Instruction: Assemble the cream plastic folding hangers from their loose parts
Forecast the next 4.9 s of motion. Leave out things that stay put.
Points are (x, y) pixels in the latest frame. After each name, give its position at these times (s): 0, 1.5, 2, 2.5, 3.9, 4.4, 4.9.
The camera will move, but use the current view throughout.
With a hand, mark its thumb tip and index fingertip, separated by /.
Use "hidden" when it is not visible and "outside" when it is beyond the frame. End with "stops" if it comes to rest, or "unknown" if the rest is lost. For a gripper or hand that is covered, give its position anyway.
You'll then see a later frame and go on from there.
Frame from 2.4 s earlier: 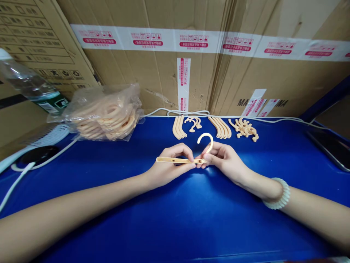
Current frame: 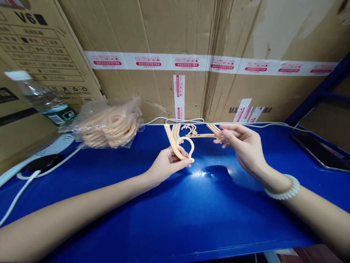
cream hanger arm: (174, 145) (176, 151) (167, 143) (179, 158) (179, 150) stops
cream hanger hook: (190, 141) (189, 153) (188, 135) (197, 142) (195, 136) stops
cream hanger arm: (206, 135) (211, 152) (209, 153) (212, 155) (213, 149) stops
left hand: (193, 162)/(185, 156) (193, 171)/(186, 161) (186, 158)/(179, 153) (173, 157)/(170, 156) (167, 149)/(169, 150) stops
right hand: (220, 130)/(219, 128) (194, 172)/(198, 165) (208, 156)/(211, 152) (222, 153)/(223, 152) (227, 145)/(226, 148) stops

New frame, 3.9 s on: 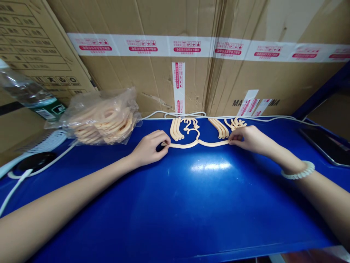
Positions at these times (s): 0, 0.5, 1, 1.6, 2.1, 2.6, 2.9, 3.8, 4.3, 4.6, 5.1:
cream hanger arm: (172, 129) (172, 129) (172, 129) (172, 129) (172, 129) (172, 129) (172, 129) (172, 129) (168, 128) (164, 128) (179, 149)
cream hanger hook: (189, 122) (189, 122) (189, 122) (189, 122) (189, 122) (189, 122) (189, 122) (189, 122) (185, 125) (188, 107) (197, 131)
left hand: (167, 145)/(169, 147) (167, 145)/(169, 147) (167, 145)/(169, 147) (166, 140)/(172, 139) (157, 139)/(174, 136) (162, 139)/(174, 135) (160, 140)/(175, 134) (160, 140)/(177, 134) (164, 139)/(177, 137) (166, 138)/(172, 140) (182, 143)/(186, 144)
right hand: (231, 141)/(230, 143) (231, 141)/(230, 143) (233, 141)/(230, 143) (236, 146)/(239, 146) (237, 147)/(244, 147) (235, 146)/(244, 147) (236, 147)/(244, 147) (207, 132)/(204, 131) (187, 128)/(184, 130) (194, 112)/(192, 114) (207, 139)/(203, 135)

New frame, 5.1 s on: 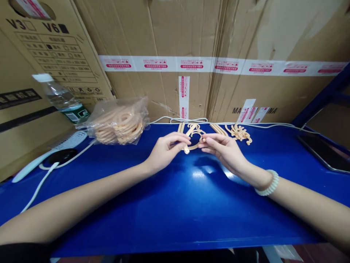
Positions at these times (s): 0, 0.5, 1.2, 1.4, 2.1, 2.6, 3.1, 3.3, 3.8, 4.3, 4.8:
cream hanger arm: (183, 145) (179, 148) (179, 158) (179, 157) (185, 146) (182, 145) stops
cream hanger hook: (198, 132) (215, 141) (206, 140) (207, 141) (204, 145) (197, 141) (196, 141) (195, 143) (191, 149) (190, 150) (191, 152)
cream hanger arm: (217, 130) (217, 130) (217, 130) (217, 130) (217, 130) (216, 131) (219, 128) (210, 133) (205, 140) (194, 144) (214, 147)
left hand: (185, 143)/(189, 145) (193, 158)/(189, 150) (194, 162)/(189, 168) (194, 162)/(189, 168) (199, 164)/(193, 154) (198, 163)/(191, 154) (197, 162)/(190, 154) (196, 162)/(190, 154) (196, 161)/(192, 156) (195, 161)/(191, 154) (196, 164)/(192, 155)
right hand: (207, 140)/(204, 137) (202, 154)/(204, 151) (199, 156)/(202, 156) (198, 157)/(202, 157) (194, 163)/(198, 163) (220, 138)/(215, 139) (222, 127)/(220, 126) (223, 129)/(219, 133) (210, 145)/(212, 144) (204, 156)/(202, 142) (200, 162)/(201, 158)

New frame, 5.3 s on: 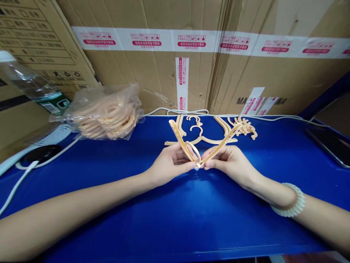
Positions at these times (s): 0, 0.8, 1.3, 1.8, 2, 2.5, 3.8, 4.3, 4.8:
cream hanger hook: (195, 148) (207, 136) (206, 116) (202, 129) stops
left hand: (199, 166)/(196, 157) (197, 161)/(190, 155) (175, 138)/(170, 134) (177, 148)/(175, 146) (176, 148)/(177, 146) (175, 147)/(178, 145) (171, 145)/(174, 144) (171, 145)/(173, 145) (174, 142)/(182, 137)
right hand: (202, 165)/(202, 160) (203, 163)/(205, 157) (232, 142)/(233, 139) (231, 146)/(231, 144) (230, 146)/(228, 141) (231, 147)/(230, 143) outside outside (234, 134)/(234, 137)

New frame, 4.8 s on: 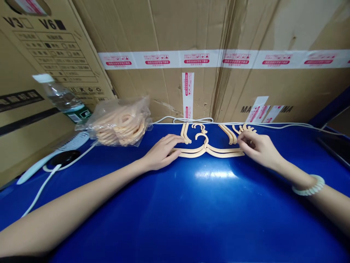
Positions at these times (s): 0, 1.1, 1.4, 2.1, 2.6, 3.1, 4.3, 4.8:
cream hanger arm: (183, 131) (183, 131) (183, 131) (183, 131) (183, 131) (183, 131) (173, 123) (192, 145)
cream hanger hook: (202, 127) (202, 127) (202, 127) (202, 127) (202, 127) (202, 127) (228, 115) (227, 142)
left hand: (180, 151)/(187, 145) (179, 149)/(181, 149) (178, 146)/(184, 142) (176, 143)/(183, 139) (172, 139)/(165, 146) (178, 145)/(186, 139) (175, 137)/(182, 139) (198, 162)/(193, 143)
right hand: (237, 143)/(238, 146) (234, 156)/(233, 146) (236, 145)/(238, 148) (238, 145)/(242, 149) (240, 140)/(243, 142) (225, 135)/(223, 135) (217, 131)/(223, 133) (208, 161)/(211, 160)

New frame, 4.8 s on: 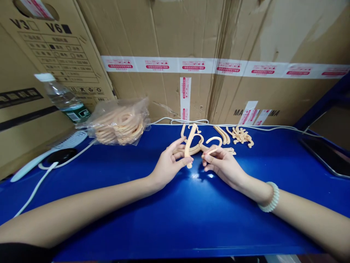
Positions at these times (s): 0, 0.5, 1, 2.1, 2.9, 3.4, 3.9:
cream hanger arm: (189, 143) (175, 155) (175, 164) (182, 151) (181, 150) (180, 150) (178, 148)
cream hanger hook: (219, 140) (217, 145) (207, 143) (210, 151) (201, 146) (201, 145) (194, 147)
cream hanger arm: (222, 134) (222, 134) (222, 134) (222, 134) (220, 134) (216, 135) (209, 141)
left hand: (194, 158)/(189, 141) (195, 164)/(187, 164) (195, 167)/(187, 170) (197, 167)/(189, 154) (199, 168)/(192, 159) stops
right hand: (203, 157)/(206, 157) (202, 160)/(203, 159) (200, 161)/(199, 163) (196, 167)/(204, 168) (225, 142)/(221, 143) (227, 133)/(222, 132) (206, 159)/(206, 146)

